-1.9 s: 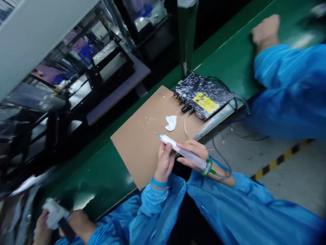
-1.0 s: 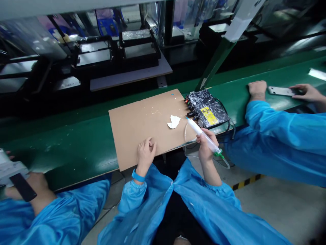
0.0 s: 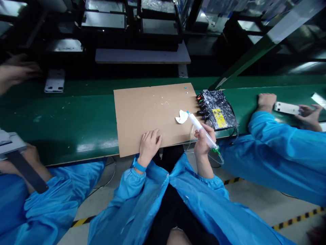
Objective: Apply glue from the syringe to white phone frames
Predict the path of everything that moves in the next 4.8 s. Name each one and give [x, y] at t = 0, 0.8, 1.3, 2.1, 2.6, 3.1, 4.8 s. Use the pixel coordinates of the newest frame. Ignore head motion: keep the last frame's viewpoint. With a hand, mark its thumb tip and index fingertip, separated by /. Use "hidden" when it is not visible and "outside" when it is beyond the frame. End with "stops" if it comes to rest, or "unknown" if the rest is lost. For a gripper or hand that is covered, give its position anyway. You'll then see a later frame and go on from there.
glue syringe with blue tip: [203, 132] [205, 136] [204, 140] [201, 142] [199, 129] [190, 124] [171, 122]
white phone frame: [55, 81] [55, 81] [75, 82] [109, 77] [127, 83] [158, 112] [153, 123]
left hand: [159, 136]/[159, 131] [85, 92]/[69, 86] [83, 90]/[64, 85] [120, 84]/[98, 74] [119, 98]/[111, 80] [154, 123]/[148, 110] [157, 123]/[148, 117]
right hand: [200, 129]/[200, 126] [202, 134]/[204, 129] [201, 136]/[202, 132] [199, 138]/[200, 135] [196, 127]/[194, 122] [180, 120]/[182, 120] [156, 122]/[161, 121]

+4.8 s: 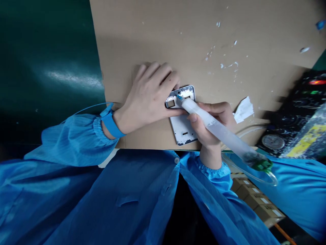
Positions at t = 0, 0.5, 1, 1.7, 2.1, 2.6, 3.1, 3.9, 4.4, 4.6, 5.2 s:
glue syringe with blue tip: [223, 134] [223, 134] [227, 134] [227, 134] [227, 133] [228, 133] [229, 133] [230, 134] stops
right hand: [189, 115]/[197, 110] [188, 116]/[198, 108] [190, 116]/[200, 108] [191, 114]/[201, 108] [191, 114]/[201, 108] [192, 114]/[202, 107] [192, 115]/[202, 108] [194, 114]/[204, 110] stops

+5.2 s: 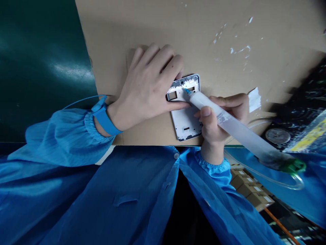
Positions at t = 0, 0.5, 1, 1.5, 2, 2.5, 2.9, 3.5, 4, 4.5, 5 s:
glue syringe with blue tip: [239, 131] [239, 131] [239, 131] [239, 131] [238, 131] [237, 131] [237, 131] [236, 130] [235, 129] [234, 128] [233, 127]
left hand: [190, 104]/[182, 82] [188, 104]/[181, 80] [189, 103]/[181, 82] [190, 102]/[183, 80] [188, 101]/[184, 78] [186, 99]/[182, 77] [184, 98]/[181, 78] [183, 98]/[181, 80] [184, 99]/[182, 77] [186, 99]/[183, 78] [187, 98]/[178, 79]
right hand: [199, 109]/[210, 104] [198, 109]/[208, 104] [200, 110]/[209, 104] [199, 110]/[209, 104] [199, 110]/[210, 104] [198, 110]/[210, 105] [196, 111]/[208, 104] [196, 111]/[206, 104] [195, 112]/[206, 103] [195, 111]/[202, 103] [194, 111]/[204, 102]

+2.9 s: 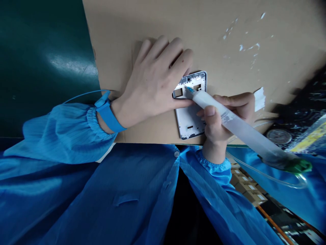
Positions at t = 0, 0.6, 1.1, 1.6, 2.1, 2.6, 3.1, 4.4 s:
glue syringe with blue tip: [243, 130] [243, 129] [242, 129] [240, 128] [239, 126] [253, 130] [263, 148] [267, 162]
left hand: [190, 96]/[188, 74] [188, 96]/[187, 76] [189, 97]/[188, 74] [192, 97]/[190, 74] [192, 96]/[185, 76] [193, 98]/[183, 68] outside [156, 86]/[173, 37]
right hand: [203, 109]/[214, 102] [202, 109]/[211, 103] [201, 110]/[212, 102] [201, 109]/[207, 102] [200, 110]/[209, 100] [228, 107]/[226, 99] [271, 122]/[261, 113] [269, 137]/[263, 132]

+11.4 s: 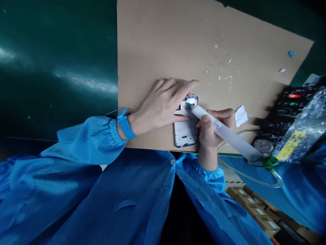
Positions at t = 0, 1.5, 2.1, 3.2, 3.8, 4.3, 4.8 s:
right hand: [203, 115]/[207, 116] [202, 116]/[206, 116] [201, 116]/[205, 116] [200, 116]/[204, 116] [200, 115]/[203, 115] [199, 116]/[204, 115] [217, 117]/[216, 116]

